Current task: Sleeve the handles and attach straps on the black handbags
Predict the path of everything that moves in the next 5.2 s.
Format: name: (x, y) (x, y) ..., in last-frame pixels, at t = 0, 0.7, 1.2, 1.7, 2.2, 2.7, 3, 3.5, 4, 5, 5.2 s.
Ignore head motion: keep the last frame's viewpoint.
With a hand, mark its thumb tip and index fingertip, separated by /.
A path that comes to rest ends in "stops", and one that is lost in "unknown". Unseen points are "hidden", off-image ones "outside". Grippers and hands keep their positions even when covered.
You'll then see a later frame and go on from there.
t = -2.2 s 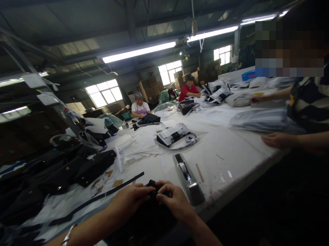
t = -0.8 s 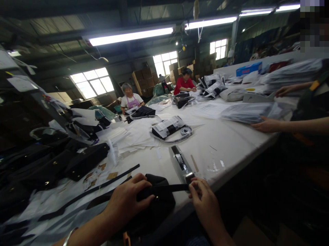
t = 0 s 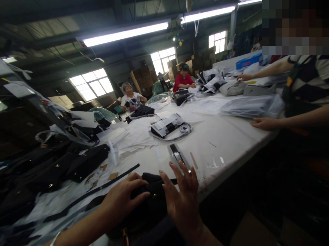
left hand: (148, 192)/(148, 187) (152, 184)/(149, 187) (153, 187)/(150, 189) (152, 191)/(149, 192) (153, 196)/(154, 193) (151, 199)/(155, 193) (151, 198)/(155, 190) (150, 194)/(153, 187) (149, 197)/(152, 191) (148, 199)/(150, 193) (148, 197)/(148, 187)
right hand: (170, 185)/(160, 173) (157, 190)/(154, 181) (157, 189)/(154, 187) (157, 187)/(154, 188) (155, 193)/(153, 190) (156, 198)/(153, 191) (156, 198)/(153, 193) (155, 195)/(155, 191) (155, 200)/(154, 191) (154, 201)/(154, 196) (154, 199)/(153, 195)

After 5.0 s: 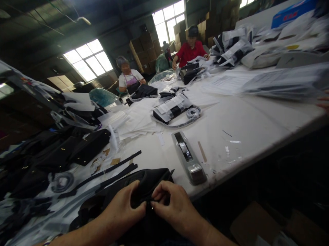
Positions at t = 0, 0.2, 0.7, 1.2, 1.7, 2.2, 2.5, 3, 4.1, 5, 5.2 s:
black handbag: (143, 215) (142, 215) (142, 211) (143, 202) (145, 199) (145, 201) (143, 198) outside outside stops
left hand: (147, 202)/(149, 193) (146, 198)/(148, 184) (144, 196)/(147, 184) (145, 194)/(147, 182) (146, 191)/(148, 182) (147, 193)/(148, 187) (147, 187)/(149, 181) (74, 208)/(86, 204) outside unknown
right hand: (153, 205)/(154, 199) (154, 201)/(153, 196) (153, 194)/(153, 191) (153, 191)/(154, 190) (154, 187)/(155, 187) (154, 193)/(155, 189) (155, 185)/(155, 184) (120, 212)/(110, 196) outside unknown

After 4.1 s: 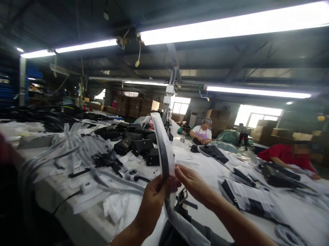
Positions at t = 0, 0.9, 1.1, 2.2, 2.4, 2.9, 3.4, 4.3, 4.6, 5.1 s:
black handbag: (188, 234) (188, 234) (188, 234) (188, 234) (188, 234) (188, 234) outside (194, 234) (194, 233) (192, 232)
black strap with translucent sleeve: (168, 184) (174, 188) (178, 187) (176, 164) (173, 174) (221, 181) outside (218, 223) (213, 225) (205, 218)
left hand: (171, 178)/(176, 177) (165, 127)/(167, 128) (170, 133)/(172, 133) (123, 93)/(133, 98) (149, 94)/(159, 102) (197, 71)/(210, 82) (197, 233)/(207, 231) (182, 186)/(180, 176) (183, 190)/(184, 181) (183, 188)/(186, 182)
right hand: (175, 168)/(168, 170) (167, 166)/(162, 175) (171, 163)/(170, 153) (227, 237)/outside (236, 237)/(214, 213) (242, 130)/(223, 130) outside (221, 223)/(214, 228) (213, 223)/(208, 234) (206, 217)/(202, 227)

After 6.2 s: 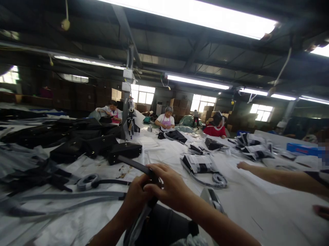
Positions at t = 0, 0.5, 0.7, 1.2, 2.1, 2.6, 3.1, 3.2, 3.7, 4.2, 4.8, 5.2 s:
black handbag: (164, 229) (162, 226) (165, 225) (170, 225) (166, 228) (165, 227) (171, 225) (173, 223) (179, 222) (166, 230) (134, 228) (131, 225)
black strap with translucent sleeve: (153, 181) (168, 178) (167, 178) (173, 184) (171, 189) (170, 190) (173, 188) (174, 187) (178, 180) (149, 167) (151, 178) (153, 185)
left hand: (159, 184)/(159, 180) (164, 189)/(163, 191) (164, 190)/(162, 190) (168, 197)/(166, 191) (166, 192)/(164, 191) (162, 195)/(163, 188) (163, 194)/(163, 189) (164, 194)/(164, 190) (167, 201)/(165, 189) (149, 192)/(149, 182) (140, 195)/(141, 184) (142, 193)/(144, 180)
right hand: (150, 184)/(147, 168) (196, 137)/(192, 140) (186, 157)/(179, 155) (171, 183)/(167, 186) (178, 181)/(172, 183) (176, 183)/(170, 184) (180, 180)/(174, 178) (184, 177)/(178, 176) (189, 170)/(185, 163) (143, 147)/(138, 146) (183, 113)/(162, 128) (157, 181)/(152, 180)

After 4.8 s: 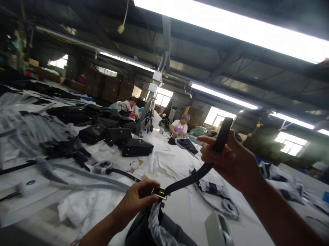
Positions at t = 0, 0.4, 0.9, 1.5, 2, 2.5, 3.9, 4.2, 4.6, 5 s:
black handbag: (157, 231) (156, 229) (161, 233) (161, 241) outside outside outside outside outside outside
black strap with translucent sleeve: (177, 186) (175, 193) (166, 196) (152, 187) (167, 202) (197, 200) (219, 214) (217, 217) (213, 214) (215, 210)
left hand: (159, 198)/(159, 187) (162, 197)/(162, 184) (160, 196)/(163, 186) (92, 196)/(94, 192) (154, 182)/(158, 174) (177, 215)/(180, 208) (197, 236)/(192, 224) (192, 233)/(183, 221) (180, 219)/(182, 205) (195, 225)/(193, 207)
right hand: (229, 130)/(199, 139) (182, 191)/(175, 187) (157, 205)/(164, 190) (163, 195)/(162, 188) (172, 233)/(164, 198) (208, 190)/(210, 201) (209, 216)/(194, 211) (204, 225)/(188, 221) (185, 244)/(180, 217) (169, 231)/(159, 228)

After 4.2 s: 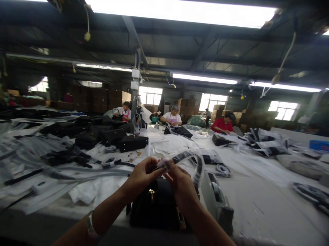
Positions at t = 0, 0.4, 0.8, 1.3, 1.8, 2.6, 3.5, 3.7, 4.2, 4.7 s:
black handbag: (159, 205) (163, 206) (167, 205) (168, 206) (165, 207) (159, 209) (154, 215) (158, 214) (163, 211) (161, 213)
black strap with translucent sleeve: (182, 156) (180, 156) (183, 154) (183, 152) (175, 150) (165, 150) (179, 161) (183, 161) (154, 154) (161, 150)
left hand: (164, 169)/(161, 167) (155, 163)/(160, 159) (166, 164)/(168, 158) (162, 171)/(163, 165) (138, 184)/(141, 177) (138, 186)/(141, 181) (132, 166)/(137, 165) (156, 179)/(156, 172) (145, 186)/(145, 179) (149, 190)/(149, 181)
right hand: (171, 161)/(163, 164) (159, 175)/(159, 166) (149, 173)/(146, 177) (145, 183)/(144, 180) (152, 175)/(151, 181) (149, 194)/(142, 185) (142, 168)/(132, 158) (142, 158)/(134, 152) (157, 134)/(152, 134) (171, 92)/(156, 101)

